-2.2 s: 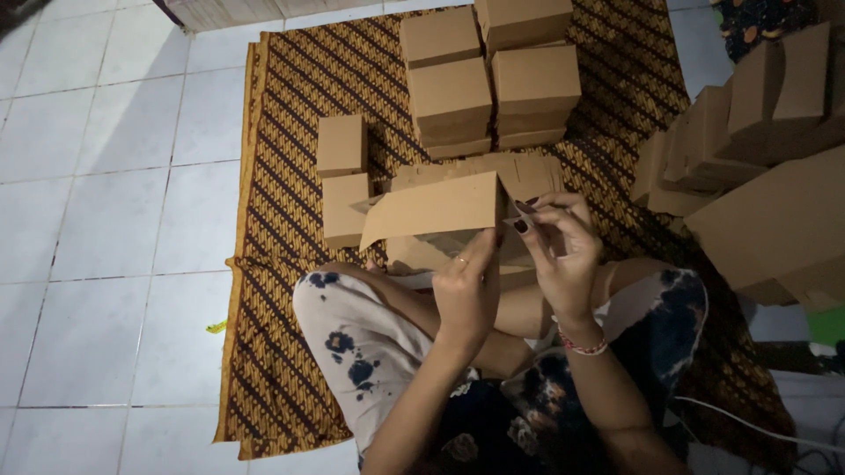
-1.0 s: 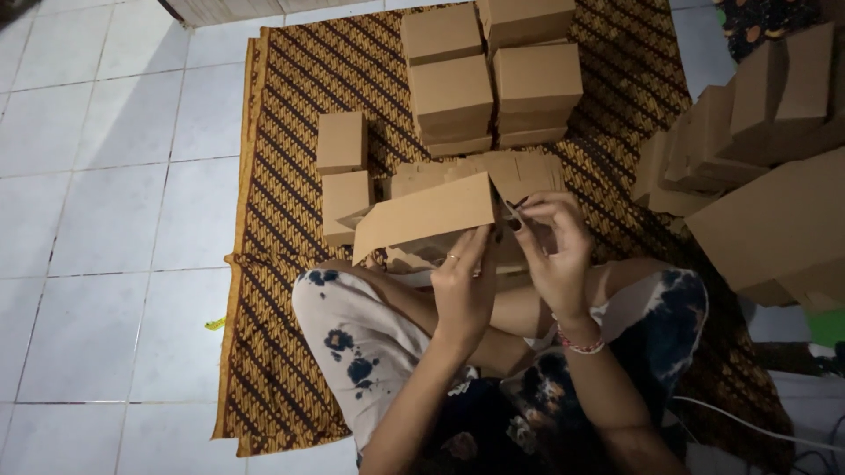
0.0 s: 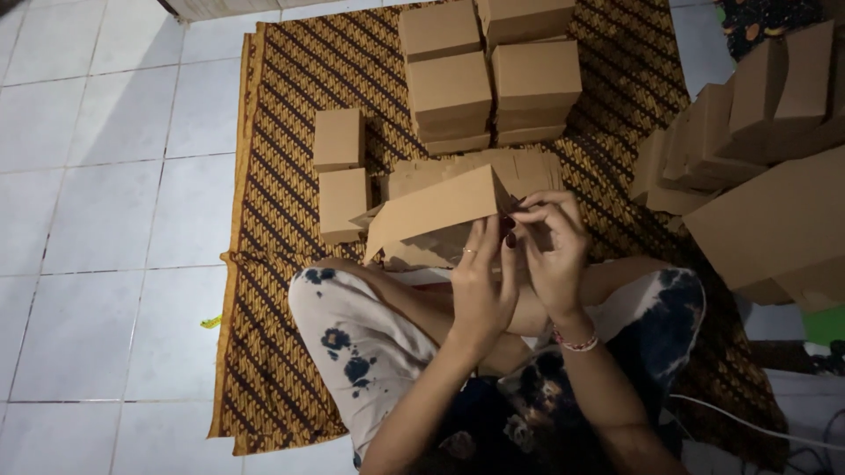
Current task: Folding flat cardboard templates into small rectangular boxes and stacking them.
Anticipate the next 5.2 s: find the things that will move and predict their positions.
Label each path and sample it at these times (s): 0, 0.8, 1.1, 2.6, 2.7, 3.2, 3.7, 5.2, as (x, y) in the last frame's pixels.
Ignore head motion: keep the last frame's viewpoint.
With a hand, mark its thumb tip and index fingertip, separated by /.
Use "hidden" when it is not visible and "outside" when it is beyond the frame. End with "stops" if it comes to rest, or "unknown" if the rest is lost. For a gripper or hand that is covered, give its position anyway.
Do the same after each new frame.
partly folded brown cardboard box: (446, 208) (479, 191) (493, 190) (490, 219) (488, 216) (486, 227) (480, 228) (478, 224)
left hand: (507, 245)/(496, 212) (435, 230)/(462, 220) (434, 209)/(439, 191) (527, 274)/(509, 282) (531, 265)/(513, 270) (537, 257)/(535, 247) (517, 241)/(522, 233) (515, 235)/(520, 227)
right hand: (514, 213)/(511, 215) (575, 187)/(575, 192) (586, 184)/(587, 185) (533, 243)/(540, 250) (534, 236)/(541, 247) (557, 211)/(558, 216) (540, 221)/(544, 221) (537, 224)/(540, 223)

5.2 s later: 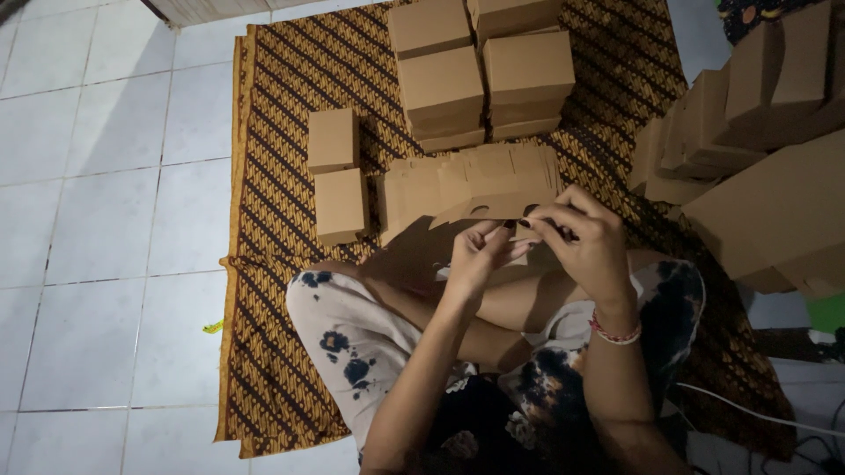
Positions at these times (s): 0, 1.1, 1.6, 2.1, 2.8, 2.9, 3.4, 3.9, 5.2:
left hand: (509, 231)/(515, 223) (506, 230)/(510, 225) (503, 227)/(506, 223) (496, 225)/(506, 225) (493, 220)/(495, 235) (498, 221)/(499, 236) (513, 235)/(520, 243) (520, 250)/(515, 250) (461, 223)/(468, 223)
right hand: (530, 220)/(533, 219) (522, 219)/(528, 225) (529, 212)/(525, 213) (531, 210)/(527, 212) (524, 224)/(532, 221) (522, 226)/(526, 215) (506, 232)/(493, 221) (513, 243)/(509, 236) (533, 213)/(531, 216)

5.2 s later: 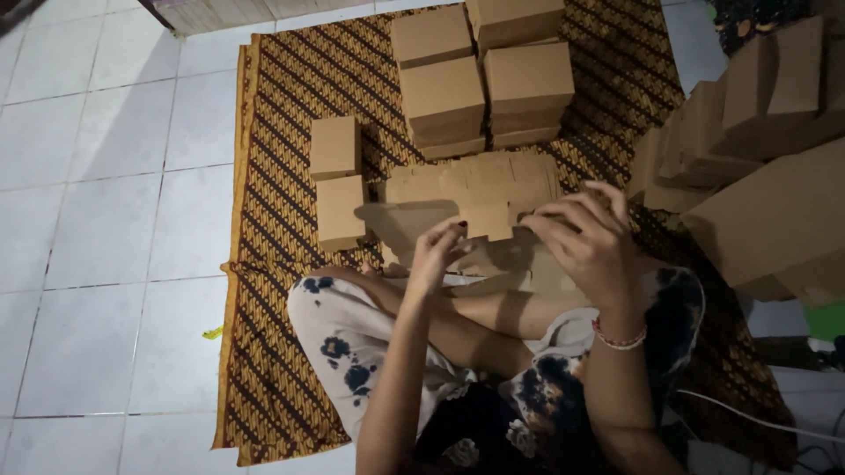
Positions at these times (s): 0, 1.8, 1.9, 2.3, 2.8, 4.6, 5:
partly folded brown cardboard box: (478, 224) (480, 229) (479, 229) (478, 230) (478, 226) (465, 208) (440, 205)
left hand: (461, 228)/(469, 227) (478, 258)/(485, 238) (500, 250)/(498, 236) (497, 265)/(505, 239) (506, 224)/(495, 234) (463, 225)/(463, 219) (377, 221)/(380, 219)
right hand: (533, 217)/(531, 221) (521, 208)/(522, 210) (519, 209)/(520, 211) (518, 211)/(517, 212) (513, 215)/(510, 215) (499, 232)/(489, 221) (580, 229)/(579, 194)

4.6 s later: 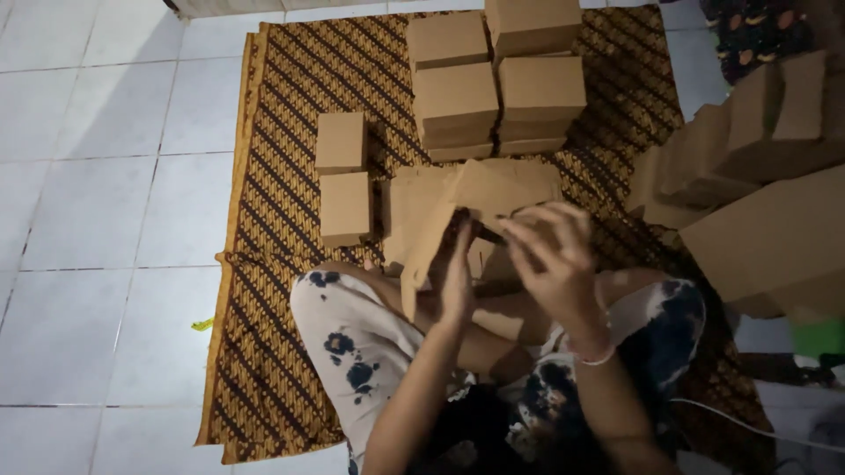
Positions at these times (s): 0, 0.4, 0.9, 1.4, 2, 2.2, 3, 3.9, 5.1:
partly folded brown cardboard box: (478, 208) (455, 204) (494, 238) (507, 229) (484, 231) (477, 232) (460, 226) (456, 223) (458, 216)
left hand: (472, 225)/(472, 219) (391, 215)/(392, 214) (419, 246)/(423, 232) (446, 251)/(433, 226) (414, 246)/(426, 228) (398, 240)/(410, 225) (506, 272)/(496, 260) (418, 239)/(444, 232) (435, 231)/(454, 222)
right hand: (513, 233)/(505, 222) (596, 234)/(600, 199) (528, 252)/(569, 199) (540, 226)/(574, 207) (514, 263)/(545, 206) (501, 270)/(538, 208) (479, 264)/(512, 194) (542, 231)/(537, 219) (500, 241)/(508, 229)

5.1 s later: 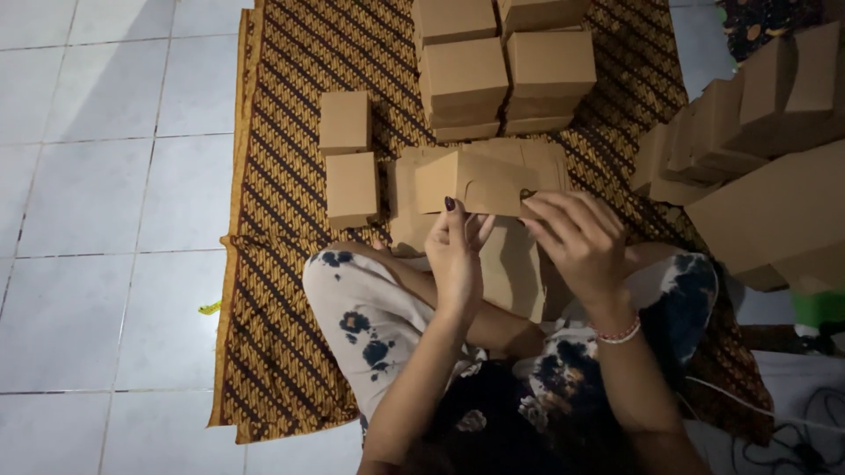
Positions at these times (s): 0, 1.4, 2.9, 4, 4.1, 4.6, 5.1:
partly folded brown cardboard box: (478, 189) (507, 198) (508, 200) (491, 190) (492, 190) (473, 198) (478, 222)
left hand: (454, 204)/(471, 196) (505, 219)/(508, 209) (502, 215)/(516, 225) (486, 198)/(509, 209) (484, 200)/(505, 207) (474, 210)/(463, 201) (491, 240)/(504, 239)
right hand: (522, 212)/(531, 200) (533, 204)/(533, 204) (532, 209)/(531, 205) (538, 257)/(558, 233) (538, 257)/(559, 245) (538, 244)/(540, 247) (527, 225)/(538, 229)

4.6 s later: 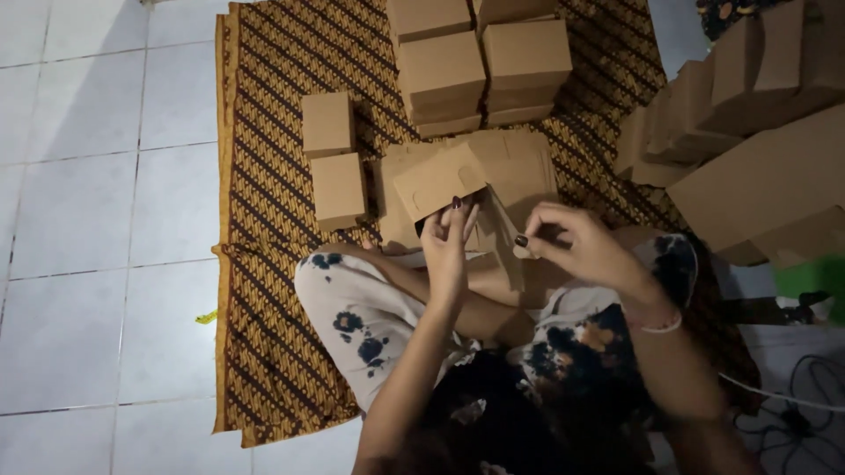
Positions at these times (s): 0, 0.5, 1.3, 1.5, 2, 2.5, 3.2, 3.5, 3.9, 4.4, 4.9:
partly folded brown cardboard box: (458, 195) (465, 219) (460, 250) (452, 240) (447, 229) (453, 233) (454, 228) (454, 230) (454, 229) (450, 222) (435, 219)
left hand: (460, 207)/(450, 199) (479, 236)/(493, 234) (496, 242)/(505, 246) (495, 239)/(501, 245) (491, 229)/(494, 236) (494, 223)/(498, 240) (500, 242)/(499, 236) (500, 239)/(499, 236) (504, 236)/(503, 237) (491, 225)/(480, 239) (474, 218)/(461, 237)
right hand: (525, 237)/(528, 240) (513, 219)/(524, 223) (511, 230)/(517, 229) (515, 230)/(515, 225) (508, 229)/(517, 218) (514, 217)/(520, 204) (509, 222)/(517, 213) (514, 223)/(523, 216) (520, 219)/(525, 213) (507, 233)/(512, 224) (581, 207)/(576, 190)

